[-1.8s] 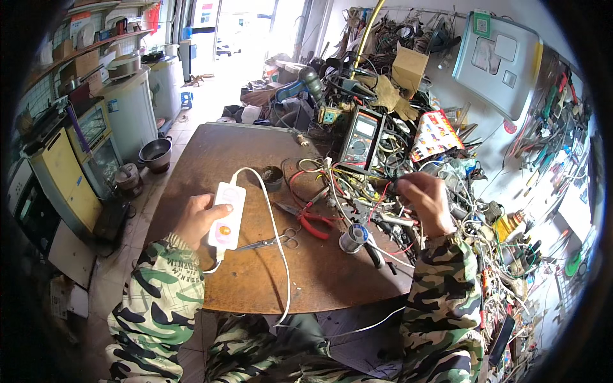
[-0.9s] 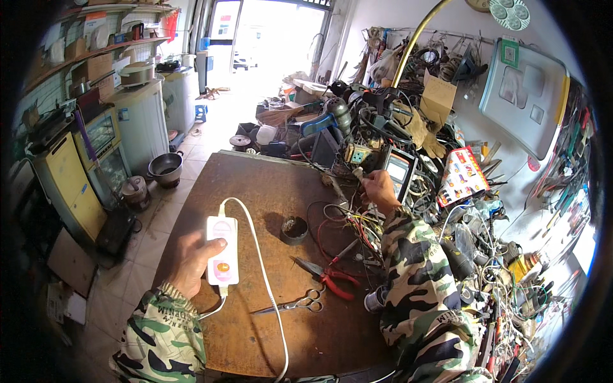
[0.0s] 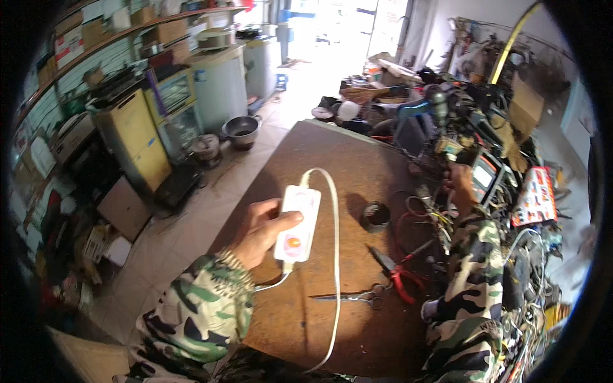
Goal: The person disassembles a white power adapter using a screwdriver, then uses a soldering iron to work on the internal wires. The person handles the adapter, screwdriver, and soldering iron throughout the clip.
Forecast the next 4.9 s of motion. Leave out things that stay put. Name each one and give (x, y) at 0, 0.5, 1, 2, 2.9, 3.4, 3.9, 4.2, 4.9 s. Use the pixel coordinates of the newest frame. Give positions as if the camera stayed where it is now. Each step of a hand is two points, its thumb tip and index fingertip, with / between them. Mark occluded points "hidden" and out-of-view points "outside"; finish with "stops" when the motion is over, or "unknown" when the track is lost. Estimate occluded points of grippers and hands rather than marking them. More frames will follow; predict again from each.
white power adapter with pink label: (297, 224) (284, 228) (285, 229) (299, 226) (308, 239) (308, 240) (308, 240) (309, 236) (317, 236)
white power cord plug: (451, 160) (437, 158) (437, 155) (452, 156) (453, 165) stops
left hand: (298, 218)/(302, 209) (286, 222)/(287, 214) (287, 222)/(289, 214) (302, 218)/(305, 213) (312, 230)/(316, 227) (312, 232)/(318, 229) (311, 228)/(318, 225) (311, 227)/(318, 221) (313, 245)/(314, 188)
right hand: (450, 165)/(449, 172) (433, 161)/(431, 168) (436, 157)/(433, 163) (453, 144)/(459, 151) (311, 247)/(334, 199) (316, 240)/(335, 203) (321, 235)/(330, 208) (315, 247)/(316, 232) (319, 248)/(318, 228)

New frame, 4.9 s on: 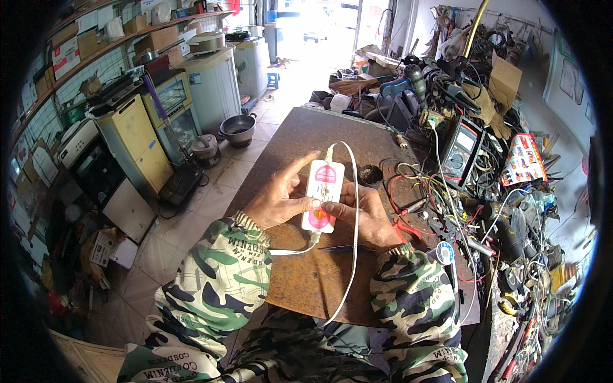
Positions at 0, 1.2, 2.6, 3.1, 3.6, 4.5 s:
left hand: (320, 202)/(317, 155) (316, 179)/(322, 190) (318, 181)/(325, 184) (316, 205)/(315, 157) (314, 197)/(312, 162) (318, 201)/(310, 163)

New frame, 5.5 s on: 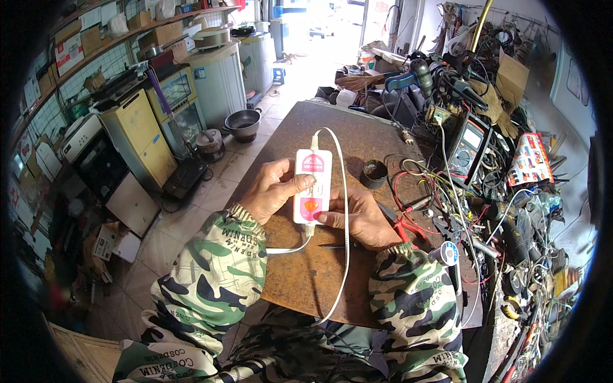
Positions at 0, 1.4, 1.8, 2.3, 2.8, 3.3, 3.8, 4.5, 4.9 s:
right hand: (320, 216)/(314, 203) (320, 214)/(314, 205) (319, 217)/(315, 202) (317, 218)/(312, 203) (313, 217)/(307, 200) (320, 217)/(315, 201) (319, 217)/(315, 202) (318, 216)/(316, 203) (376, 162)/(377, 158)

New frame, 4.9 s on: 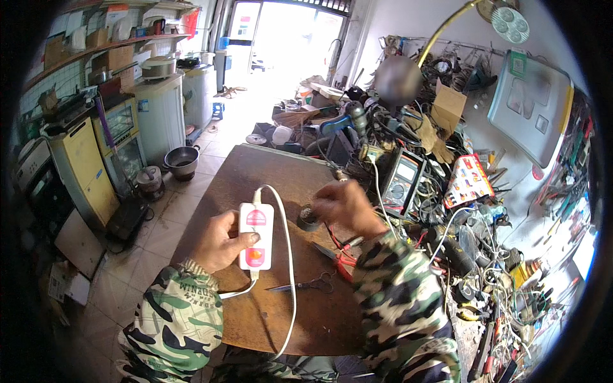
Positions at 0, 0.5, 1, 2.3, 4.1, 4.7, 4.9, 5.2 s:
white power adapter with pink label: (256, 237) (265, 240) (260, 236) (272, 244) (257, 258) (258, 264) (261, 263) (272, 265)
white power cord plug: (372, 157) (370, 178) (338, 206) (370, 203) stops
left hand: (257, 236)/(255, 223) (262, 240)/(258, 231) (261, 235)/(258, 225) (257, 257)/(262, 247) (262, 252)/(262, 253) (266, 257)/(269, 257) (269, 256)/(272, 256) (279, 264)/(279, 263)
right hand: (316, 206)/(318, 201) (382, 181)/(386, 182) (333, 219)/(332, 216) (281, 238)/(277, 258) (466, 344)/(465, 339) (476, 331)/(476, 328) (473, 332)/(474, 331) (476, 332)/(479, 330)

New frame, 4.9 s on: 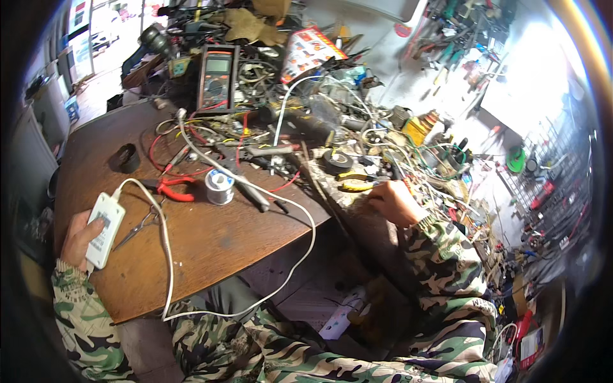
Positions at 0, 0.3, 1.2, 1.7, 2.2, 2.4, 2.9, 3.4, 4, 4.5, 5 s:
white power adapter with pink label: (103, 230) (115, 227) (116, 232) (103, 235) (107, 232) (103, 236) (106, 231) (116, 230) (127, 224) (118, 232) (109, 235)
left hand: (102, 220)/(111, 218) (115, 221)/(122, 221) (118, 222)/(123, 228) (105, 226)/(115, 229) (107, 222)/(117, 224) (106, 224)/(115, 226) (106, 221)/(113, 226) (114, 224)/(121, 225) (124, 220)/(128, 218) (119, 225)/(125, 223) (118, 222)/(122, 222)
right hand: (374, 202)/(376, 199) (379, 200)/(383, 196) (135, 216)/(133, 211) (129, 217)/(129, 208) (136, 210)/(138, 203) (227, 211)/(222, 207) (382, 204)/(378, 197) (382, 190)/(385, 188) (133, 197)/(138, 195) (123, 195)/(130, 190) (124, 193)/(129, 179)

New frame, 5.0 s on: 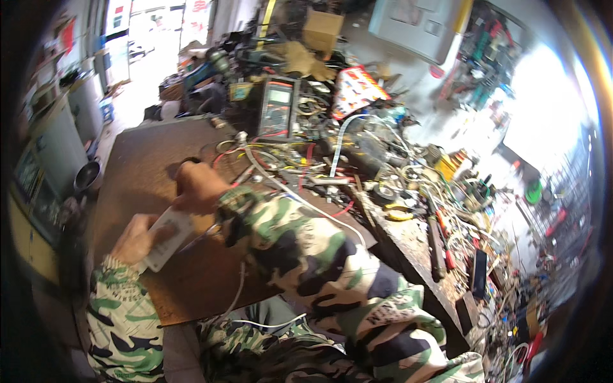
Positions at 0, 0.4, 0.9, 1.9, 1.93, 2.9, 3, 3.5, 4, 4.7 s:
white power adapter with pink label: (167, 238) (163, 238) (163, 236) (172, 229) (173, 228) (162, 229) (164, 227) (158, 227) (163, 231) (174, 229)
left hand: (181, 228)/(180, 228) (174, 227)/(178, 232) (166, 226)/(169, 231) (174, 216)/(174, 227) (175, 216)/(174, 227) (163, 216)/(170, 222) (163, 215)/(170, 222) (159, 215)/(163, 224) (164, 217)/(170, 223) (176, 220)/(179, 225)
right hand: (188, 201)/(193, 189) (363, 206)/(362, 201) (413, 235)/(412, 228) (222, 260)/(215, 250) (203, 267)/(196, 256) (165, 289)/(166, 273) (164, 288)/(164, 272) (183, 281)/(181, 266) (419, 243)/(418, 236) (398, 224)/(398, 222)

